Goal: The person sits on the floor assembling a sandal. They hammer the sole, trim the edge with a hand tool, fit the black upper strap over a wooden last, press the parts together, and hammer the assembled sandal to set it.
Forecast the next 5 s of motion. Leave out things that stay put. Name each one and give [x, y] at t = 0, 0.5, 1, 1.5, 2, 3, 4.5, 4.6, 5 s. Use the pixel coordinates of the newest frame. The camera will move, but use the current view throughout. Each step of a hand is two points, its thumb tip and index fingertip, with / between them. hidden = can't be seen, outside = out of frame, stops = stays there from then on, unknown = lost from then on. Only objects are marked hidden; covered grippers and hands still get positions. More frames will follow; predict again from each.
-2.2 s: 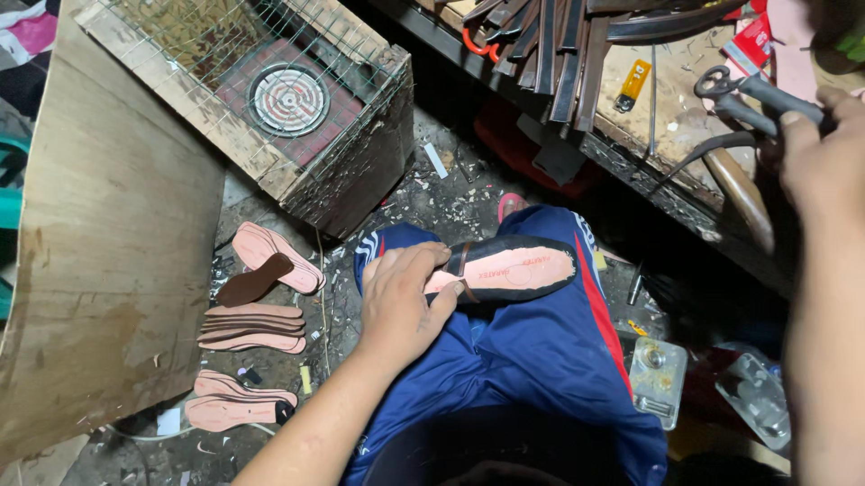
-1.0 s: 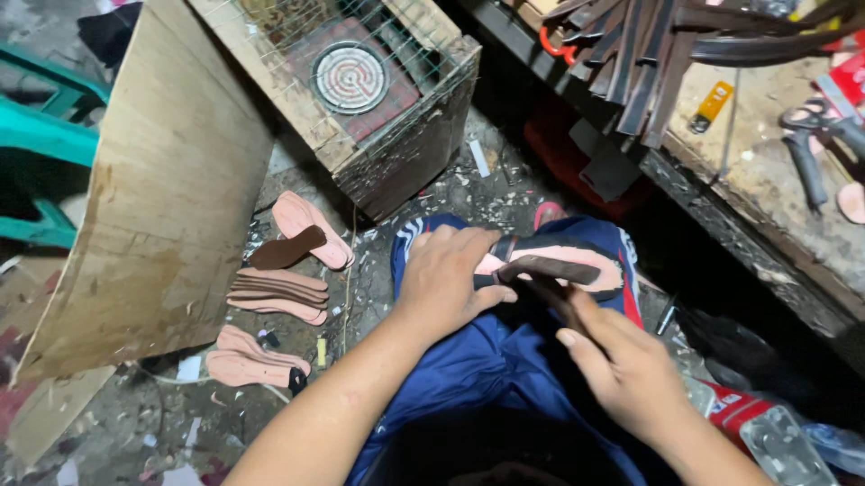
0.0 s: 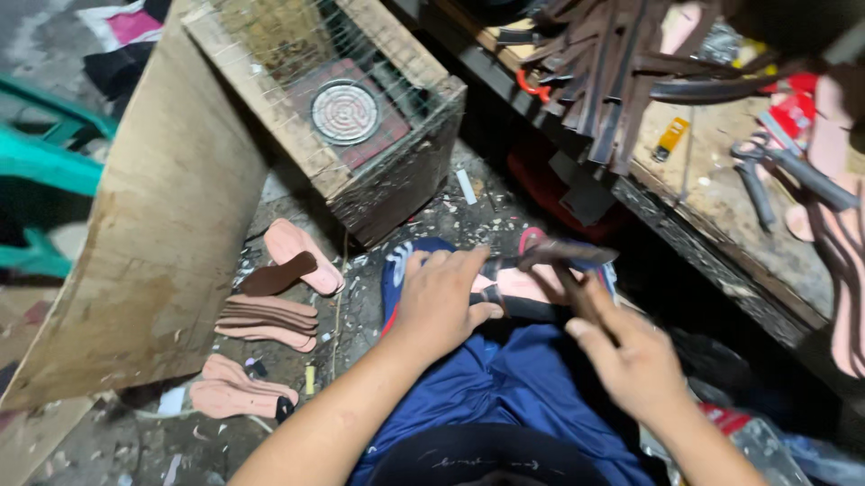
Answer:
black strapped shoe on a last: [519, 288] [523, 275] [514, 326] [467, 275] [440, 287] [471, 296] hidden hidden hidden
wooden-handled hammer: [578, 290] [755, 204] [753, 226] stops
left hand: [498, 317]/[485, 251] [517, 299]/[536, 271] [504, 347]/[543, 326] [459, 257]/[485, 259] [425, 262]/[461, 285] [455, 348]/[467, 291] outside outside [498, 235]/[473, 196]
right hand: [577, 328]/[591, 282] [741, 249]/[770, 218] [526, 358]/[549, 271] [493, 381]/[505, 304] [497, 392]/[477, 324] outside unknown

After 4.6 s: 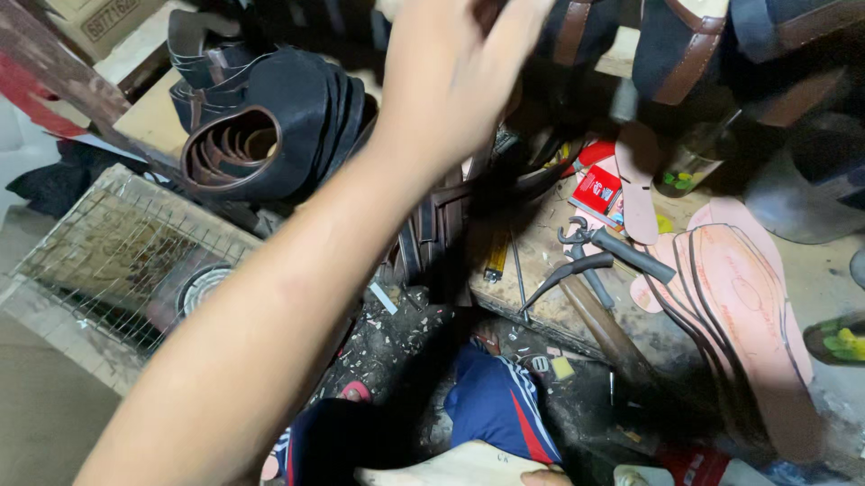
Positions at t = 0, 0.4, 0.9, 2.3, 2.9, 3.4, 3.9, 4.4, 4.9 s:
bare wooden shoe last: hidden [431, 417] [418, 431] [389, 469] [388, 473] [391, 473] [389, 468] [389, 476] [389, 477]
pink insole with brown backing: [750, 331] [750, 331] [742, 300] outside outside outside outside outside outside
left hand: [497, 81]/[502, 37] [352, 427]/[327, 378] [401, 481]/[381, 403] outside/[352, 443] outside/[345, 446] outside/[310, 469] outside/[294, 457] outside/[277, 471] outside/[329, 449]

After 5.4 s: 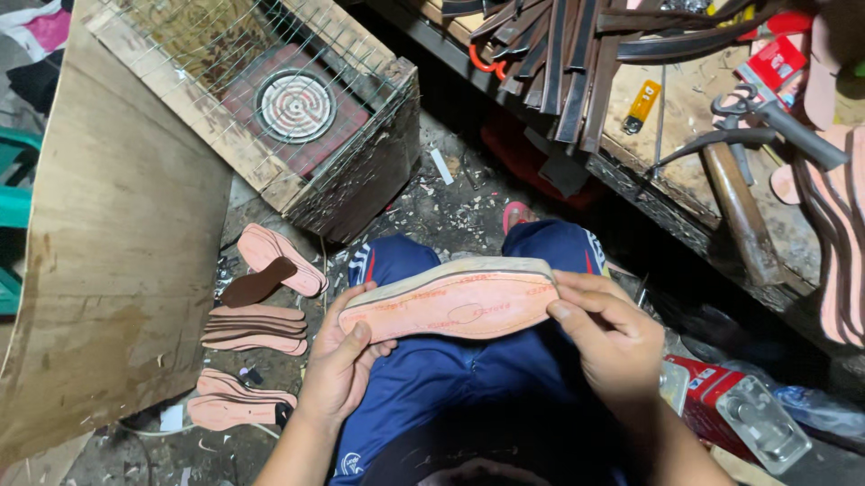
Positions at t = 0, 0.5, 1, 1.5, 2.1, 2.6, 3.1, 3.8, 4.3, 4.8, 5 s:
bare wooden shoe last: [453, 270] [451, 270] [474, 307] [461, 305] [462, 311] [465, 312] [486, 317] [487, 319] [489, 318] [504, 304] [503, 305]
pink insole with brown backing: [453, 305] [450, 305] [476, 282] [480, 279] [481, 286] [481, 290] [492, 293] [495, 295] [493, 293] [512, 288] [512, 288]
left hand: [366, 323]/[369, 286] [361, 323]/[368, 288] [406, 290]/[398, 269] [435, 298]/[423, 257] [439, 326]/[427, 265] [437, 325]/[429, 272] [434, 328]/[428, 277] [436, 333]/[428, 281] [439, 329]/[432, 277] [450, 328]/[444, 271] [447, 326]/[442, 271]
right hand: [559, 309]/[556, 292] [557, 301]/[553, 290] [572, 276]/[573, 263] [471, 308]/[462, 257] [474, 315]/[468, 263] [476, 317]/[470, 255] [714, 90]/[720, 85] [686, 80]/[690, 81] [753, 51]/[754, 41] [452, 296]/[445, 291] [433, 300]/[430, 294]

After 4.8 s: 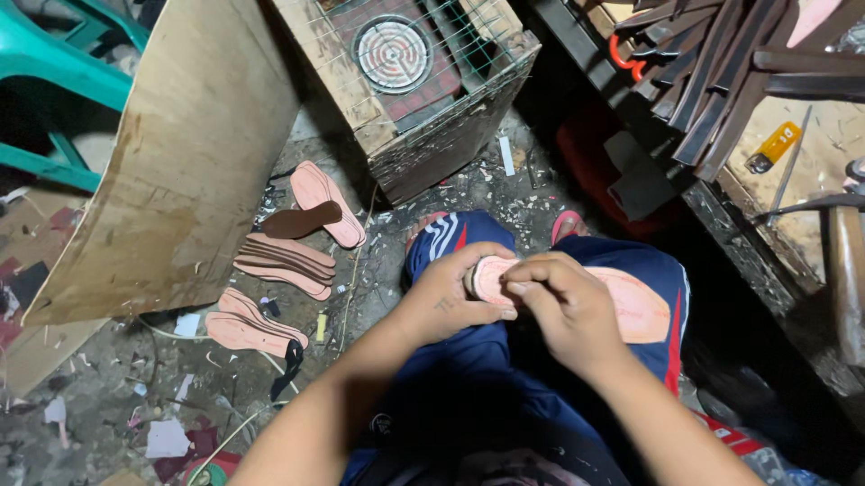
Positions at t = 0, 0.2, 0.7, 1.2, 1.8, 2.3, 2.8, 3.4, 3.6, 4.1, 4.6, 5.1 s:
wooden-handled hammer: [847, 266] [847, 266] [847, 266] [847, 266] [847, 266] [847, 266] [844, 248] [574, 308] [539, 304] [550, 307] [679, 294] [847, 290]
bare wooden shoe last: [568, 308] [568, 308] [566, 307] [564, 306] [569, 304] [567, 304] [555, 310] [544, 303] [561, 307] [528, 301] [550, 306] [571, 299]
pink insole with brown backing: [581, 294] [583, 294] [582, 296] [580, 296] [586, 294] [587, 293] [567, 284] [575, 288] [572, 287] [572, 291] [561, 279] [573, 273]
left hand: [506, 316]/[512, 259] [504, 313]/[512, 258] [505, 313]/[511, 259] [496, 315]/[511, 258] [497, 311]/[511, 259] [500, 308]/[513, 259] [502, 303]/[507, 252] [505, 300]/[511, 252] [502, 299]/[512, 256] [503, 299]/[513, 252] [498, 299]/[497, 246] [559, 322]/[595, 236]
right hand: [522, 285]/[516, 279] [502, 284]/[501, 278] [498, 279]/[497, 271] [482, 287]/[487, 281] [481, 287]/[485, 275] [490, 285]/[493, 257] [804, 304]/outside [573, 357]/[580, 324] [547, 344]/[554, 306] [546, 351]/[554, 319] [651, 340]/[670, 324] [815, 337]/outside

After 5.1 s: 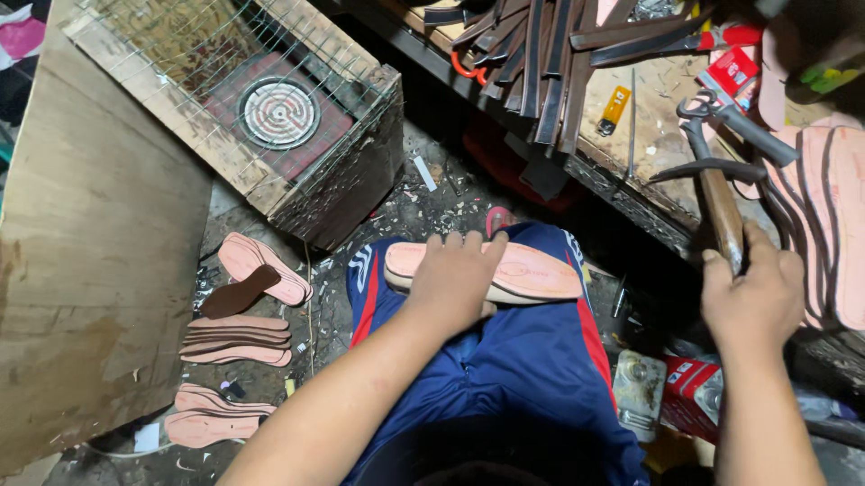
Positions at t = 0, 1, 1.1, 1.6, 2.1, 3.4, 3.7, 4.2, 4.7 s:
bare wooden shoe last: [495, 293] [495, 351] [495, 352] [506, 350] [481, 293] [470, 288] stops
pink insole with brown backing: [489, 269] [482, 261] [483, 261] [504, 277] [472, 267] stops
left hand: [492, 317]/[498, 230] [442, 286]/[528, 300] [441, 289]/[526, 297] [503, 382]/[529, 308] [480, 304]/[499, 233] [515, 316]/[531, 272] stops
right hand: [713, 261]/[747, 238] [553, 283]/[551, 240] [552, 287]/[550, 241] [574, 300]/[555, 255] [540, 303]/[550, 277] [647, 81]/[651, 86] [651, 103]/[656, 104] [685, 86]/[687, 88] [659, 103]/[675, 95]

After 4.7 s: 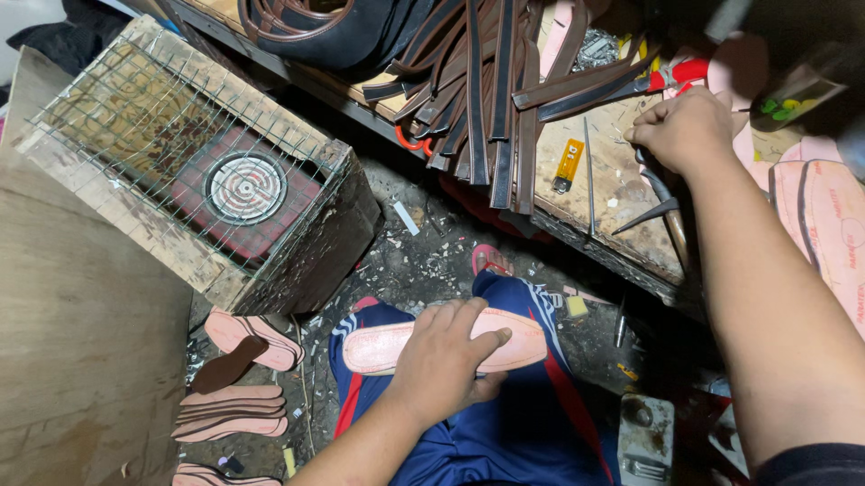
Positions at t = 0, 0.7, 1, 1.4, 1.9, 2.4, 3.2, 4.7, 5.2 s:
wooden-handled hammer: [679, 246] [679, 246] [679, 246] [679, 246] [679, 246] [683, 302] [583, 372] [686, 260] [691, 267]
bare wooden shoe last: [446, 355] [439, 354] [440, 354] [441, 355] [409, 363] [410, 362] [409, 362] [403, 350] [442, 412]
pink insole with brown backing: [445, 342] [439, 341] [440, 338] [440, 339] [443, 339] [443, 338] [445, 338] [444, 328] [467, 311]
left hand: [494, 379]/[507, 333] [499, 360]/[500, 329] [498, 357]/[491, 327] [497, 355]/[497, 330] [505, 339]/[501, 334] [507, 341]/[500, 336] [511, 358]/[502, 340] [488, 369]/[498, 309] [446, 374]/[472, 344]
right hand: [624, 134]/[639, 124] [526, 333]/[522, 320] [519, 333]/[525, 320] [516, 334]/[519, 324] [562, 335]/[561, 319] [659, 340]/[674, 315] [581, 409]/[593, 372] [677, 303]/[713, 271] [525, 366]/[520, 314]

